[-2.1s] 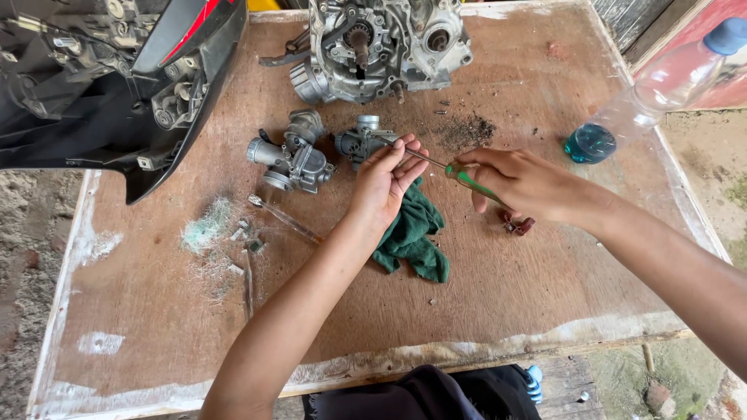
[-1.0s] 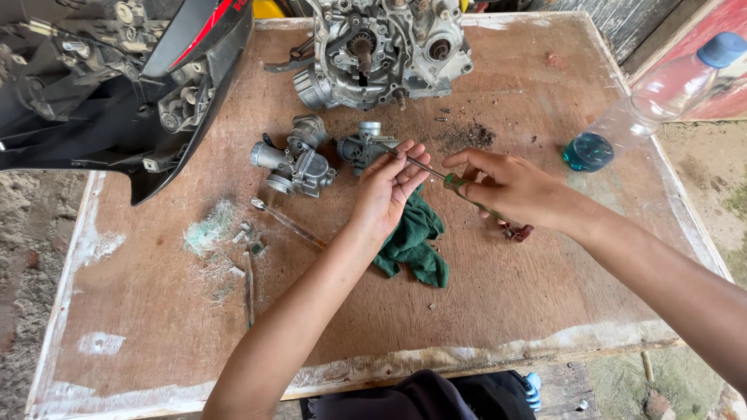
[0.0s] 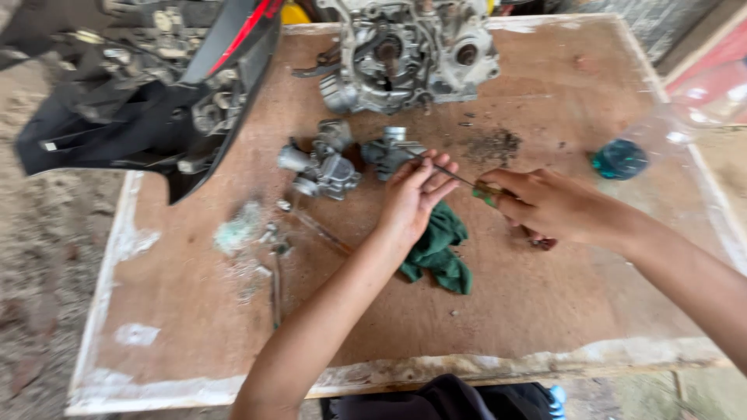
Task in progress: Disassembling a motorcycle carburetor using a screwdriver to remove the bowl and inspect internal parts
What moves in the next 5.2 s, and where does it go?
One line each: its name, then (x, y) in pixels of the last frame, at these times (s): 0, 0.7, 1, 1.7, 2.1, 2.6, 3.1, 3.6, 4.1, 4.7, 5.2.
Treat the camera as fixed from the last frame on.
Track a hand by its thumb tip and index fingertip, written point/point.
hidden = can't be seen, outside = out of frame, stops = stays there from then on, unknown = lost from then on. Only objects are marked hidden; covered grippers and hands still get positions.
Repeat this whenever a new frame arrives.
green-handled screwdriver: (479, 188) (473, 194) (476, 192) (478, 176) (477, 168) (467, 167) (475, 166) (471, 162) (469, 164) (468, 166) (480, 167)
left hand: (427, 161)/(433, 155) (426, 161)/(428, 153) (429, 158)/(431, 152) (428, 154)/(435, 146) (430, 153)/(435, 146) (428, 152)/(434, 144) (429, 153)/(434, 140) (428, 147)/(434, 140) (421, 146)/(430, 140) (424, 149)/(428, 148) (426, 151)/(431, 147)
right hand: (518, 221)/(508, 207) (493, 186)/(478, 189) (489, 209)/(477, 188) (498, 187)/(488, 168) (489, 183)/(480, 149) (514, 180)/(477, 157) (501, 175)/(508, 167) (491, 166)/(486, 144) (496, 164)/(492, 152) (482, 166)/(489, 139) (503, 183)/(493, 141)

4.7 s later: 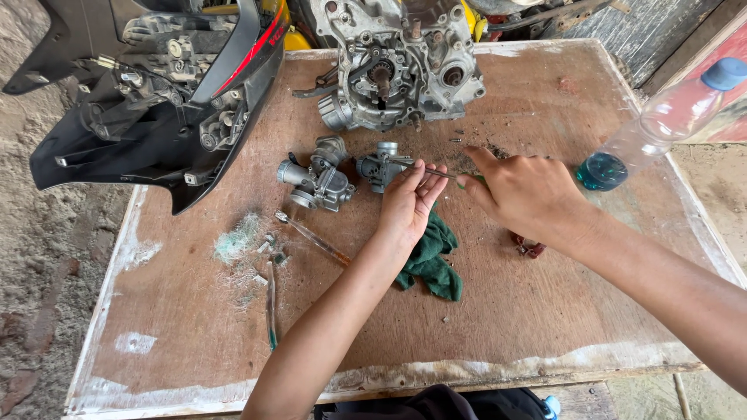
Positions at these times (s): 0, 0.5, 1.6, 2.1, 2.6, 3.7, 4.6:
green-handled screwdriver: (456, 178) (468, 180) (463, 182) (464, 185) (464, 181) (490, 165) (452, 189)
grey carburetor float bowl: (397, 167) (397, 167) (397, 167) (397, 167) (397, 167) (397, 167) (406, 182)
left hand: (417, 164)/(421, 164) (419, 166)/(424, 162) (421, 166)/(428, 157) (421, 166)/(427, 156) (423, 167)/(431, 160) (416, 175)/(424, 169) (394, 178)/(382, 154)
right hand: (468, 178)/(475, 153) (490, 195)/(479, 155) (482, 185)/(479, 161) (477, 190)/(478, 159) (489, 194)/(471, 161) (504, 179)/(505, 159) (463, 188)/(460, 176)

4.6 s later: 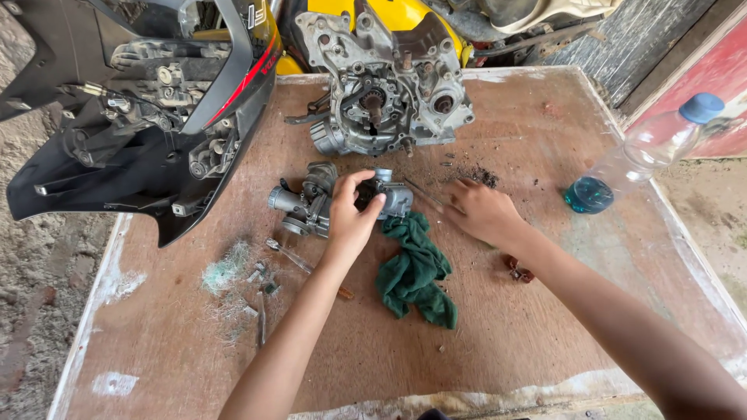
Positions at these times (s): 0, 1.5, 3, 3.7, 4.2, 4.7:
green-handled screwdriver: (441, 208) (463, 218) stops
grey carburetor float bowl: (397, 202) (378, 209) (380, 207) (379, 208) (380, 208) (388, 207)
left hand: (384, 197)/(373, 174) (380, 193)/(382, 185) (378, 192)/(379, 184) (380, 192)/(379, 185) (381, 193)/(382, 185) (384, 202)/(388, 188)
right hand: (451, 206)/(448, 195) (389, 198)/(389, 196) (390, 194)/(393, 188) stops

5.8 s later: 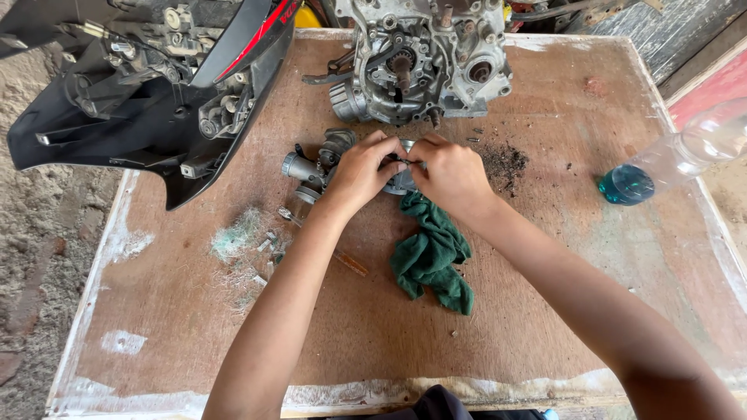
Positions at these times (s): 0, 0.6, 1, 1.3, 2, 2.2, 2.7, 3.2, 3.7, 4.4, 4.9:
grey carburetor float bowl: (403, 181) (399, 180) (400, 181) (402, 182) (402, 184) (401, 182) (404, 181) (404, 182) (403, 183) (406, 183) (418, 178)
small metal screw: (406, 161) (403, 160) (404, 160) (407, 163) (407, 164) (404, 162) (406, 161) (408, 162) (408, 163) (410, 163) (453, 139)
right hand: (415, 165)/(419, 164) (414, 165)/(421, 165) (415, 166)/(419, 160) (416, 163)/(420, 164) (419, 166)/(425, 166) (422, 163)/(421, 166) (419, 167)/(426, 168) (418, 170)/(423, 167) (417, 171)/(424, 163) (420, 169)/(426, 167) (461, 147)/(460, 138)

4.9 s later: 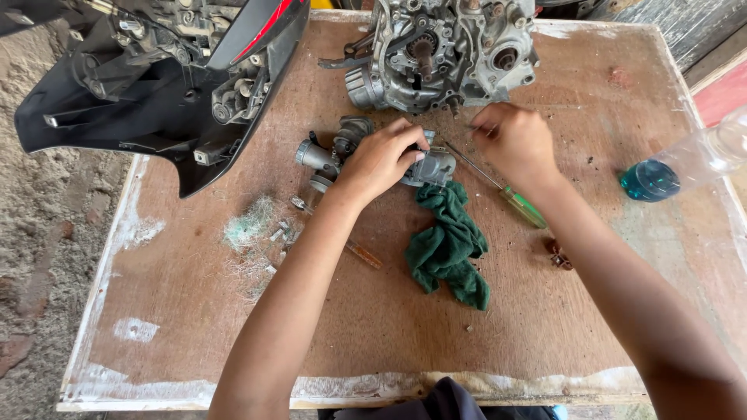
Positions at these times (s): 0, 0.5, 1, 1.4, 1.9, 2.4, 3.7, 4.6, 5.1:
grey carburetor float bowl: (434, 168) (434, 168) (428, 170) (427, 167) (457, 165) (469, 163) (467, 177) (436, 187) (436, 189)
dark green rag: (446, 246) (446, 246) (446, 246) (446, 246) (446, 246) (446, 246) (446, 246) (435, 248) (462, 252)
left hand: (419, 156)/(423, 150) (419, 156)/(421, 151) (415, 158)/(416, 150) (418, 159)/(417, 149) (416, 157)/(419, 147) (415, 157)/(420, 148) (464, 211)/(455, 144) (447, 207)/(435, 166) (449, 212)/(435, 169)
right hand: (479, 136)/(479, 126) (488, 140)/(486, 135) (435, 152)/(434, 133) (428, 188)/(433, 147) (444, 186)/(451, 149) (457, 185)/(469, 145) (469, 207)/(482, 155) (459, 228)/(458, 216) (507, 217)/(496, 216)

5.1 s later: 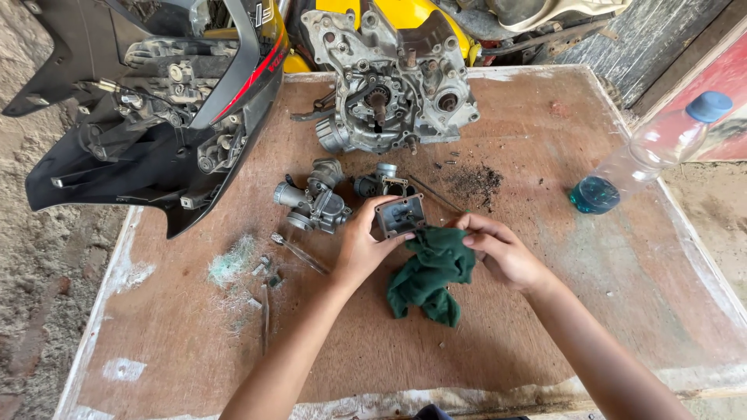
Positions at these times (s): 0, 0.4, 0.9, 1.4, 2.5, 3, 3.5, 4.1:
grey carburetor float bowl: (400, 217) (410, 227) (414, 232) (404, 230) (390, 222) (402, 230) (407, 232) (409, 234)
dark green rag: (431, 272) (436, 264) (433, 272) (435, 274) (439, 266) (447, 249) (428, 275) (424, 290)
left hand: (414, 236)/(398, 200) (420, 243)/(408, 207) (420, 252)/(412, 214) (409, 252)/(402, 214) (400, 241)/(390, 201) (402, 250)/(410, 202) (403, 251)/(411, 209) (405, 253)/(413, 218)
right hand: (464, 237)/(456, 237) (459, 213)/(457, 209) (449, 225)/(455, 227) (455, 229)/(451, 225) (462, 218)/(453, 224) (484, 196)/(492, 210) (426, 258)/(424, 237) (415, 273)/(422, 248)

